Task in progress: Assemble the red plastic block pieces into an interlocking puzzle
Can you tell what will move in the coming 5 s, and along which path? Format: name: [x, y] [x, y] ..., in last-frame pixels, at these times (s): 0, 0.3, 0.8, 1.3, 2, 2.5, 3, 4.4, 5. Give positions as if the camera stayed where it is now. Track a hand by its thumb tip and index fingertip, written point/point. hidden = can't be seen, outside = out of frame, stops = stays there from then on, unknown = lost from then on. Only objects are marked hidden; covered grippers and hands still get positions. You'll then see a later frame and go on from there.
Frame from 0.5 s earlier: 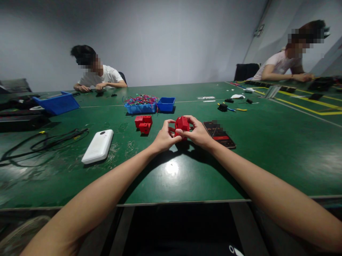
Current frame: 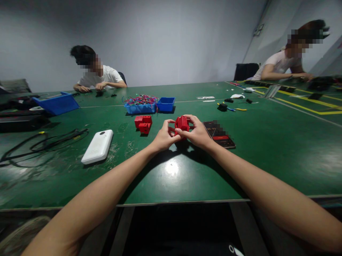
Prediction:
left hand: [183, 136]/[175, 124] [183, 136]/[176, 124] [184, 137]/[176, 124] [183, 139]/[177, 120] [177, 123]/[177, 121] stops
right hand: [176, 131]/[181, 118] [176, 131]/[181, 117] [177, 132]/[179, 121] [179, 135]/[176, 121] stops

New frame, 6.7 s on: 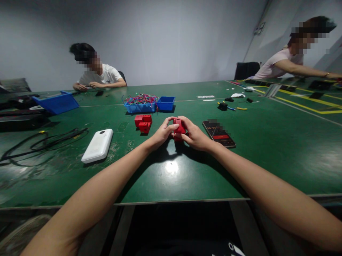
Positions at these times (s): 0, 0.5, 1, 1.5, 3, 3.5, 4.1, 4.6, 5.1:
left hand: [178, 125]/[177, 119] [178, 123]/[177, 119] [178, 124]/[177, 119] [178, 124]/[177, 120] [181, 133]/[179, 120] stops

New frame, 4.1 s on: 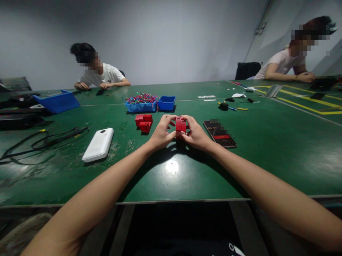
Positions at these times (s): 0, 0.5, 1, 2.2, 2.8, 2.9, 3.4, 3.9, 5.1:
left hand: [182, 131]/[180, 119] [180, 131]/[179, 119] [182, 132]/[179, 119] [179, 121]/[175, 118] [183, 127]/[183, 127] stops

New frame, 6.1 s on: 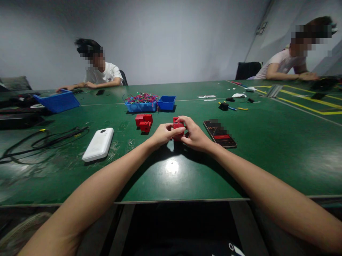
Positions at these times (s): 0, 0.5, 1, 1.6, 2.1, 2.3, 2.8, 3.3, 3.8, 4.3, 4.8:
red plastic block assembly: [178, 128] [178, 128] [176, 129] [178, 127] [185, 124] [186, 124] [186, 124] [190, 120] [198, 118] [205, 113] [205, 113]
left hand: [185, 130]/[183, 130] [182, 124]/[181, 131] [177, 119]/[179, 127] [186, 134]/[183, 127] [186, 141]/[183, 135] [186, 144]/[182, 135] stops
right hand: [179, 136]/[176, 123] [177, 135]/[176, 120] [173, 141]/[174, 119] [179, 138]/[178, 118] [181, 133]/[186, 117] [182, 130]/[185, 117] [182, 129]/[181, 127] [189, 127]/[186, 120] [196, 124]/[195, 116] [191, 126]/[191, 119] [182, 138]/[175, 132]

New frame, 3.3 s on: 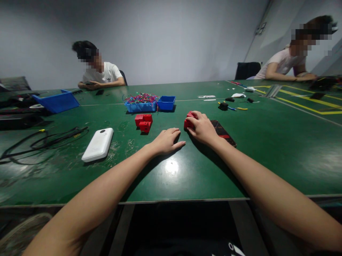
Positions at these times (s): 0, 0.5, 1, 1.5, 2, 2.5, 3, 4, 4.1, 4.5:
red plastic block assembly: [190, 120] [198, 118] [205, 113] [205, 113] [205, 113] [208, 112] stops
left hand: [185, 143]/[181, 133] [185, 144]/[182, 133] [184, 144]/[181, 133] [184, 144]/[182, 135] [184, 144]/[181, 134] [184, 144]/[181, 133] [176, 139]/[179, 135] [152, 126]/[147, 114] stops
right hand: [188, 127]/[186, 120] [195, 124]/[195, 116] [191, 126]/[191, 119] [181, 138]/[175, 132] [192, 125]/[195, 117] [200, 120]/[205, 119] [179, 140]/[176, 134] stops

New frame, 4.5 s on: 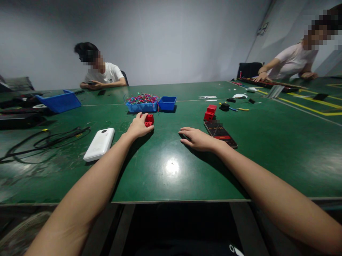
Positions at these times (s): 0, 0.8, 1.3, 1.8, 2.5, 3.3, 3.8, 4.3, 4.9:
red notched block with holes: [149, 121] [162, 124] [177, 131] [181, 130] [186, 123] [179, 121] [177, 122] [174, 121] [172, 120]
red plastic block piece: hidden hidden hidden [173, 128] [176, 129] [175, 132] [178, 134] [181, 134] [183, 133]
left hand: [153, 126]/[147, 114] [164, 131]/[162, 117] [179, 140]/[179, 123] [181, 131]/[172, 116] [182, 143]/[182, 122] [178, 138]/[174, 124] [184, 139]/[171, 112] [182, 134]/[170, 110] [178, 131]/[171, 114]
right hand: [181, 140]/[177, 134] [181, 140]/[178, 134] [181, 141]/[179, 135] [179, 143]/[181, 130] [187, 131]/[186, 127] [179, 131]/[179, 126] [180, 132]/[177, 127] [181, 131]/[175, 126] [182, 126]/[178, 125]

